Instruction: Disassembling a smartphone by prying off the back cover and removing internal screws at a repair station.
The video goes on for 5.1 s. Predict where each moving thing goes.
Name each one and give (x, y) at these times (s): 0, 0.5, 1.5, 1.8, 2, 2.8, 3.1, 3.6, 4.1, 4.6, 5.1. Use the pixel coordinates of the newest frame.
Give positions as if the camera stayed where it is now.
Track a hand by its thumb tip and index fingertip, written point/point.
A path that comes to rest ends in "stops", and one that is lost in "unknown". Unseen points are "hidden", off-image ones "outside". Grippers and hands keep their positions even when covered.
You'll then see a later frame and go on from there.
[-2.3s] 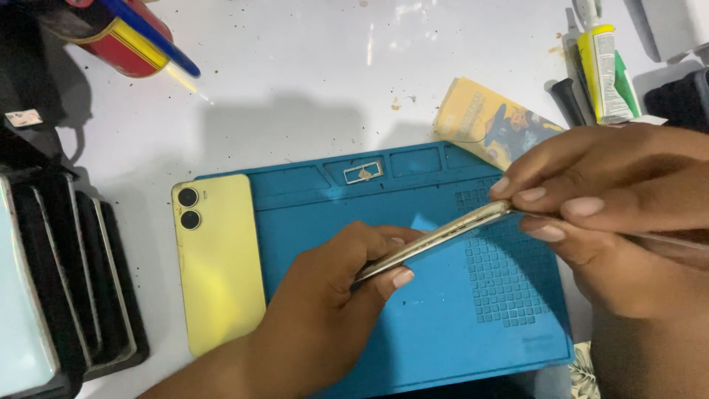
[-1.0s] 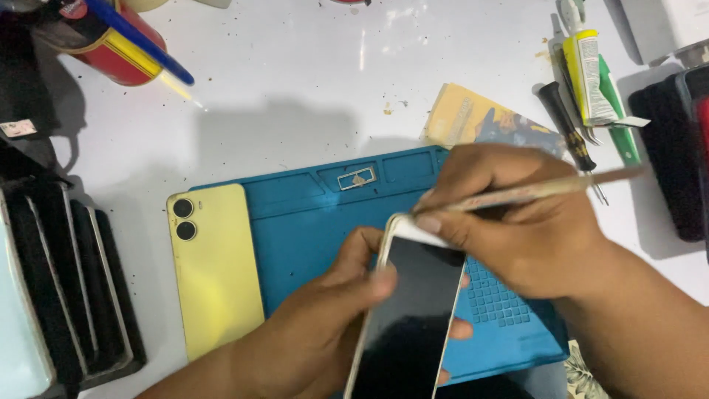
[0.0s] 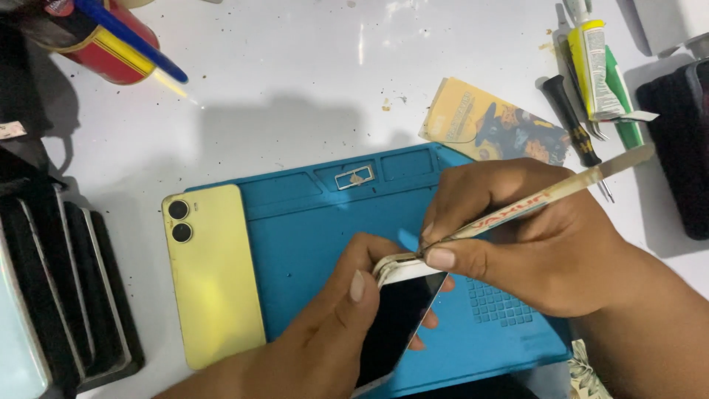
white Oppo smartphone: (397, 321) (383, 306) (398, 330) (384, 332) (376, 323) (380, 233) (425, 227) (433, 251) (404, 276) (417, 273) (388, 283)
Yaxun metal pry tool: (537, 199) (540, 290) (476, 165) (490, 161) (521, 165) (523, 208) (536, 232) (603, 298) (496, 353) (492, 361) (439, 381)
left hand: (368, 264)/(418, 282) (345, 252)/(397, 255) (385, 256)/(419, 258) (397, 263)/(407, 236) (405, 270)/(403, 231) (326, 220)/(293, 181) (383, 256)/(373, 228) (401, 281)/(426, 238) (393, 288)/(428, 239) (396, 286)/(432, 251) (406, 297)/(443, 261)
right hand: (436, 255)/(435, 242) (424, 244)/(427, 238) (435, 242)/(440, 246) (434, 244)/(438, 235) (441, 220)/(449, 217) (447, 222)/(410, 244) (452, 240)/(441, 209) (549, 284)/(503, 238) (424, 335)/(422, 323) (419, 335)/(409, 324) (389, 337)/(402, 329)

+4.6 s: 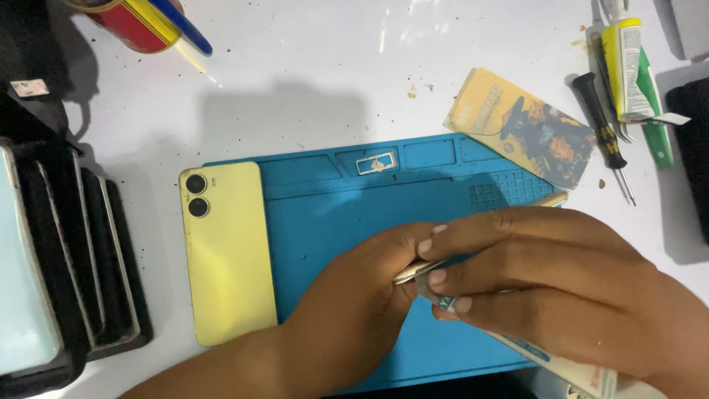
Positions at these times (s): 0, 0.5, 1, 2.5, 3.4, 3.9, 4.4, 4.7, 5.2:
white Oppo smartphone: (443, 262) (413, 270) (413, 264) (420, 259) (428, 265) (432, 256) (453, 252) (461, 259) (452, 276)
Yaxun metal pry tool: (532, 350) (477, 367) (558, 375) (521, 392) (547, 310) (551, 349) (578, 345) (567, 387) outside
left hand: (421, 274)/(459, 241) (432, 285)/(471, 251) (429, 272)/(453, 255) (406, 277)/(454, 245) (430, 291)/(453, 246) (425, 271)/(455, 263) (425, 271)/(451, 241) (429, 275)/(453, 246) (439, 287)/(452, 260)
right hand: (453, 321)/(444, 309) (425, 320)/(437, 314) (443, 266)/(457, 279) (431, 276)/(453, 294) (441, 286)/(447, 280) (451, 293)/(449, 279) (494, 297)/(484, 276) (487, 294)/(499, 303) (465, 311)/(478, 306)

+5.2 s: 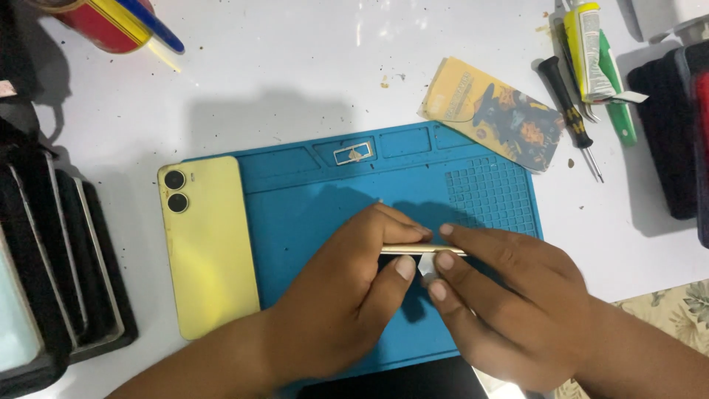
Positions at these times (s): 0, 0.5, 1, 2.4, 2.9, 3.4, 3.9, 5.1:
white Oppo smartphone: (421, 249) (407, 250) (403, 242) (406, 257) (397, 242) (402, 247) (395, 242) (392, 229)
Yaxun metal pry tool: (487, 379) (485, 381) (510, 347) (520, 348) (502, 363) (540, 322) (531, 315) (607, 197)
left hand: (408, 260)/(421, 235) (389, 257)/(400, 243) (365, 247)/(372, 234) (373, 266)/(375, 254) (363, 247)/(367, 237) (367, 254)/(372, 243) (358, 240)/(364, 231) (319, 210)/(326, 199)
right hand: (436, 283)/(446, 276) (434, 299)/(437, 293) (464, 313)/(456, 272) (444, 307)/(447, 283) (472, 297)/(448, 257) (463, 286)/(462, 261) (450, 282)/(462, 269) (534, 218)/(564, 168)

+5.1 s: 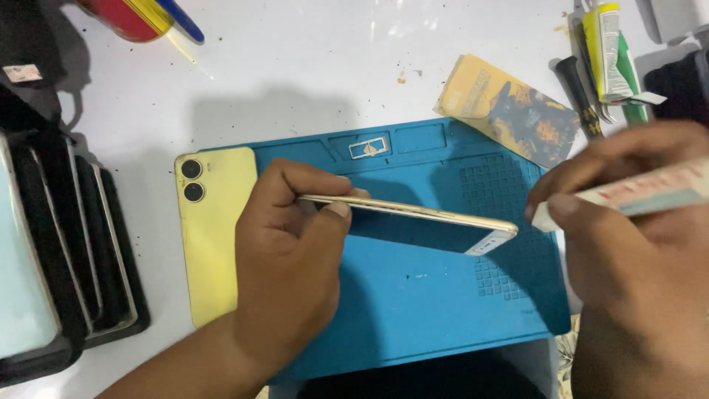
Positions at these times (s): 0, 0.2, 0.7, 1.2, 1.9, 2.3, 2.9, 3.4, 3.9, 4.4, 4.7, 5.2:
white Oppo smartphone: (410, 222) (404, 210) (442, 155) (395, 196) (354, 149) (396, 216) (372, 191) (376, 195) (384, 201) (402, 231) (374, 120) (347, 195)
Yaxun metal pry tool: (626, 194) (533, 178) hidden hidden hidden (484, 136) stops
left hand: (337, 202)/(345, 190) (332, 191)/(340, 179) (346, 172)/(359, 154) (361, 180)/(327, 125) (321, 144)/(285, 127) (314, 163)/(337, 139) (406, 223)/(364, 153) (410, 232)/(352, 150) (409, 251)/(369, 145) (417, 279)/(394, 163) (380, 189)/(260, 72) (364, 191)/(295, 110)
right hand: (551, 215)/(583, 165) (499, 233)/(516, 122) (586, 108)/(457, 92) (420, 163)/(373, 120) (431, 193)/(424, 81) (489, 167)/(448, 164) (420, 181)/(411, 117) (432, 172)/(414, 135) (447, 184)/(404, 139) (481, 211)/(396, 158) (471, 151)/(445, 81) (413, 249)/(373, 172)

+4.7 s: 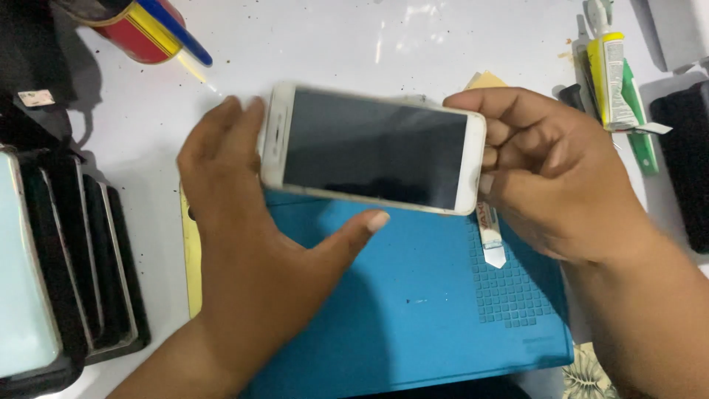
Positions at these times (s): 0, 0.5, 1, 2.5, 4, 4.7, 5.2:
white Oppo smartphone: (374, 150) (346, 225) (368, 254) (370, 235) (387, 256) (403, 286) (409, 279)
left hand: (378, 221)/(263, 109) (362, 224)/(297, 137) (402, 267)/(346, 146) (422, 282)/(298, 137) (411, 310)/(366, 153) (391, 339)/(424, 199) (387, 337)/(406, 185)
right hand: (471, 183)/(445, 114) (410, 283)/(372, 202) (395, 268)/(380, 214) (410, 254)/(401, 143) (433, 210)/(405, 190) (478, 265)/(438, 277) (457, 263)/(404, 225)

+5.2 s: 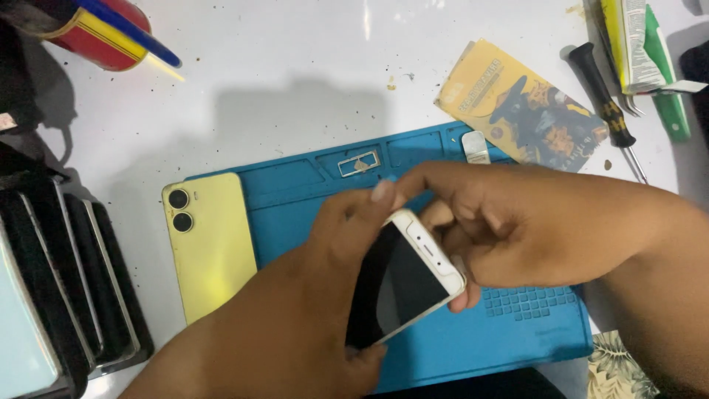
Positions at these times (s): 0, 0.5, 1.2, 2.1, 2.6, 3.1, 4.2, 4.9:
white Oppo smartphone: (397, 286) (326, 164) (295, 211) (270, 247) (300, 250) (307, 250) (280, 234) (234, 216)
gold phone back cover: hidden hidden (308, 191) (335, 199) (387, 220) (426, 224) (433, 214) (447, 276)
left hand: (378, 347)/(387, 183) (283, 188)/(222, 117) (321, 214)/(215, 145) (248, 218)/(243, 126) (278, 214)/(318, 145) (289, 222)/(326, 143) (232, 185)/(289, 129) (149, 185)/(192, 116)
right hand: (449, 266)/(390, 226) (424, 213)/(403, 133) (400, 257)/(374, 224) (415, 261)/(379, 209) (399, 198)/(388, 112) (436, 176)/(430, 132) (439, 158)/(417, 111) (476, 226)/(459, 212)

